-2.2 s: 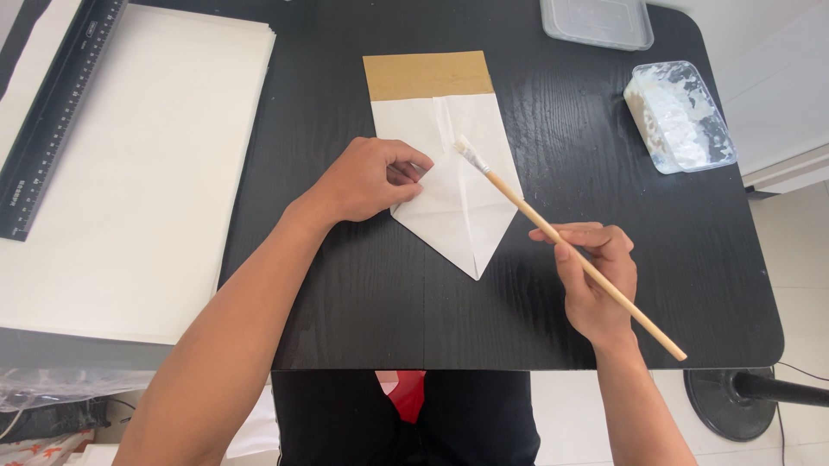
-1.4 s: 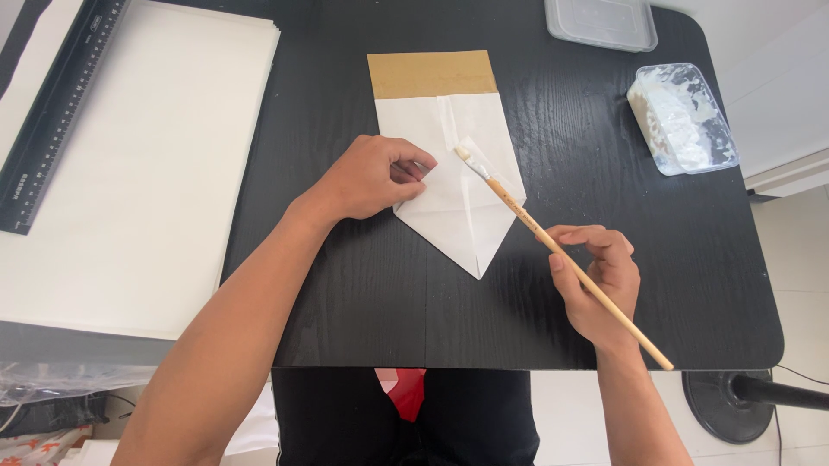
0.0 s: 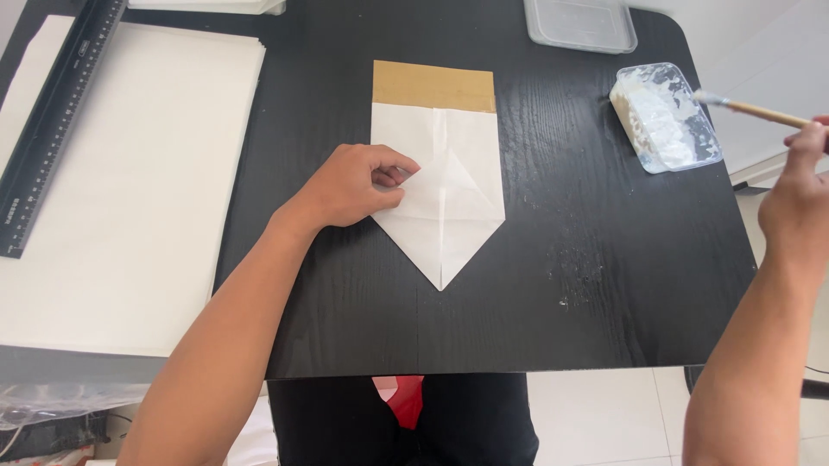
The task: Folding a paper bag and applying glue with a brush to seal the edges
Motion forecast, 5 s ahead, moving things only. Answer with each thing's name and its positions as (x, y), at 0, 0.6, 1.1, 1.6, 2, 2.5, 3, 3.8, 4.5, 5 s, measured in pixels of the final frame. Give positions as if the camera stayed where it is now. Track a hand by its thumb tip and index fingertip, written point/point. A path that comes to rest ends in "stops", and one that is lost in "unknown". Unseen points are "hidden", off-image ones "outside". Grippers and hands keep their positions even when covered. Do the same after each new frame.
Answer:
long wooden glue brush: (806, 124) (775, 134) (733, 87) (652, 112) (636, 125) (635, 126) (625, 129) (632, 128) stops
right hand: (818, 129)/(801, 128) (779, 127)/(776, 129) (770, 80)/(757, 85) (631, 108)/(632, 112) (609, 125)/(602, 125) (592, 131)/(590, 130) (584, 133)/(580, 133) (585, 135)/(581, 136) (581, 136)/(577, 137) (588, 137)/(584, 137)

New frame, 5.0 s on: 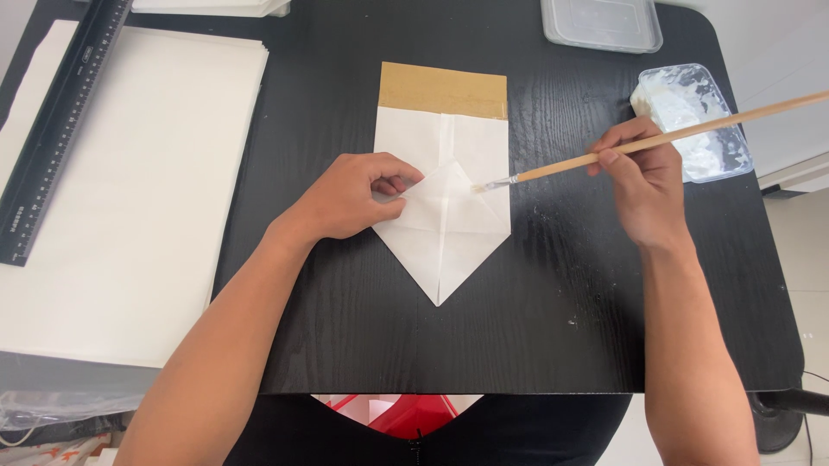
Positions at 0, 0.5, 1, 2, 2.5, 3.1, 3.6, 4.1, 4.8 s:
long wooden glue brush: (654, 141) (650, 144) (647, 147) (641, 141) (650, 138) (647, 144) (645, 146) (644, 148) (636, 152)
right hand: (603, 147)/(598, 148) (602, 148)/(597, 148) (596, 149)/(591, 146) (596, 140)/(589, 143) (596, 144)/(590, 150) (603, 146)/(595, 145) (596, 148)/(589, 147) (595, 149)/(589, 145) (584, 151)/(577, 150)

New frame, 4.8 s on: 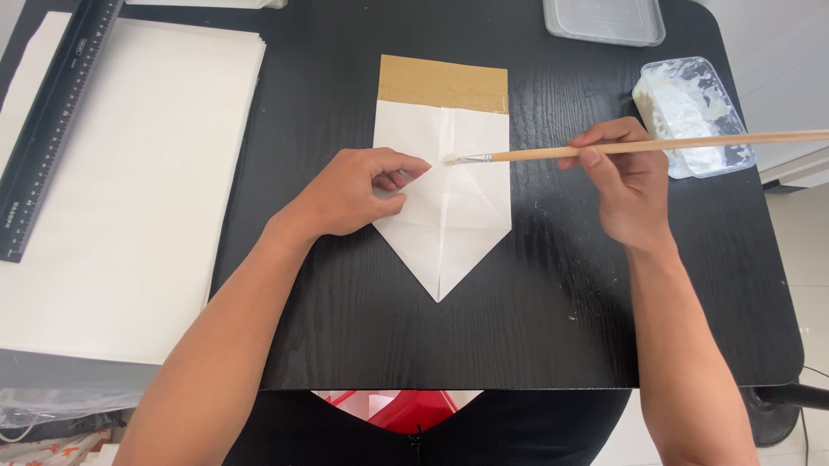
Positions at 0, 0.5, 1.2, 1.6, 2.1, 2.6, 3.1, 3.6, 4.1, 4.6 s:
right hand: (585, 145)/(578, 144) (582, 142)/(577, 141) (594, 143)/(590, 144) (600, 144)/(596, 146) (601, 146)/(595, 146) (600, 149)/(593, 155) (603, 140)/(594, 143) (596, 141)/(588, 145) (594, 138)/(588, 143) (587, 137)/(583, 147)

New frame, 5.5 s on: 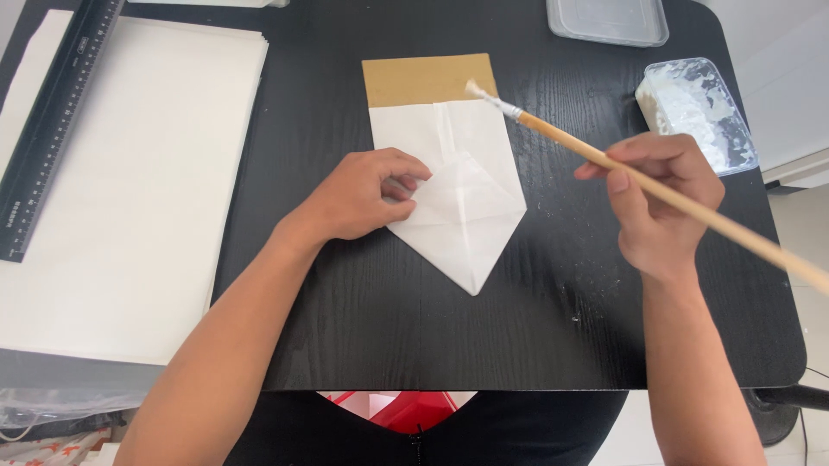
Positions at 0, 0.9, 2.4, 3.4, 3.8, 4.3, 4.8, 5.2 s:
long wooden glue brush: (655, 189) (610, 253) (583, 269) (584, 269) (586, 271) (680, 170) (660, 106) (649, 117)
right hand: (612, 167)/(614, 158) (563, 212)/(573, 224) (528, 231)/(540, 241) (528, 229)/(542, 239) (528, 230)/(543, 240) (633, 154)/(642, 142) (596, 122)/(587, 125) (587, 125)/(575, 127)

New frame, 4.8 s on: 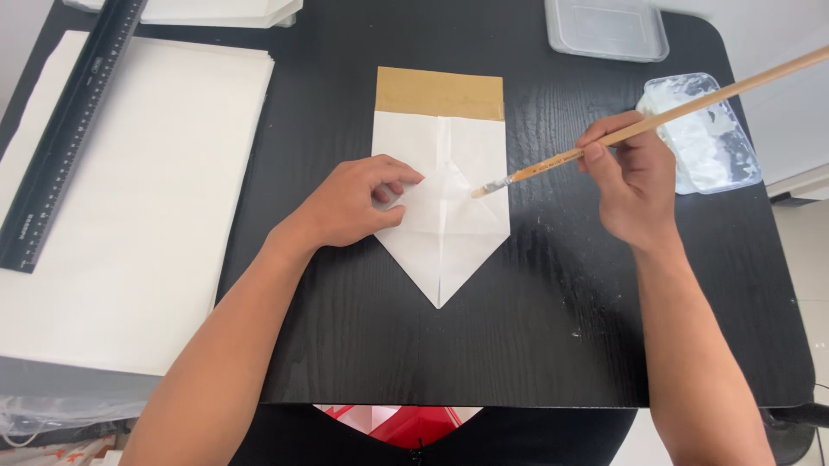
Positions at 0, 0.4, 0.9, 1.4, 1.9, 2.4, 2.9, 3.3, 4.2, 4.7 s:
long wooden glue brush: (654, 122) (643, 134) (646, 135) (639, 146) (646, 143) (644, 148) (646, 153) (697, 146) (758, 220) (755, 223)
right hand: (591, 136)/(583, 140) (582, 140)/(570, 141) (581, 148)/(570, 150) (577, 152)/(565, 153) (577, 152)/(565, 156) (574, 154)/(562, 157) (582, 155)/(569, 160) (665, 138)/(654, 142) (727, 227)/(758, 189) unknown

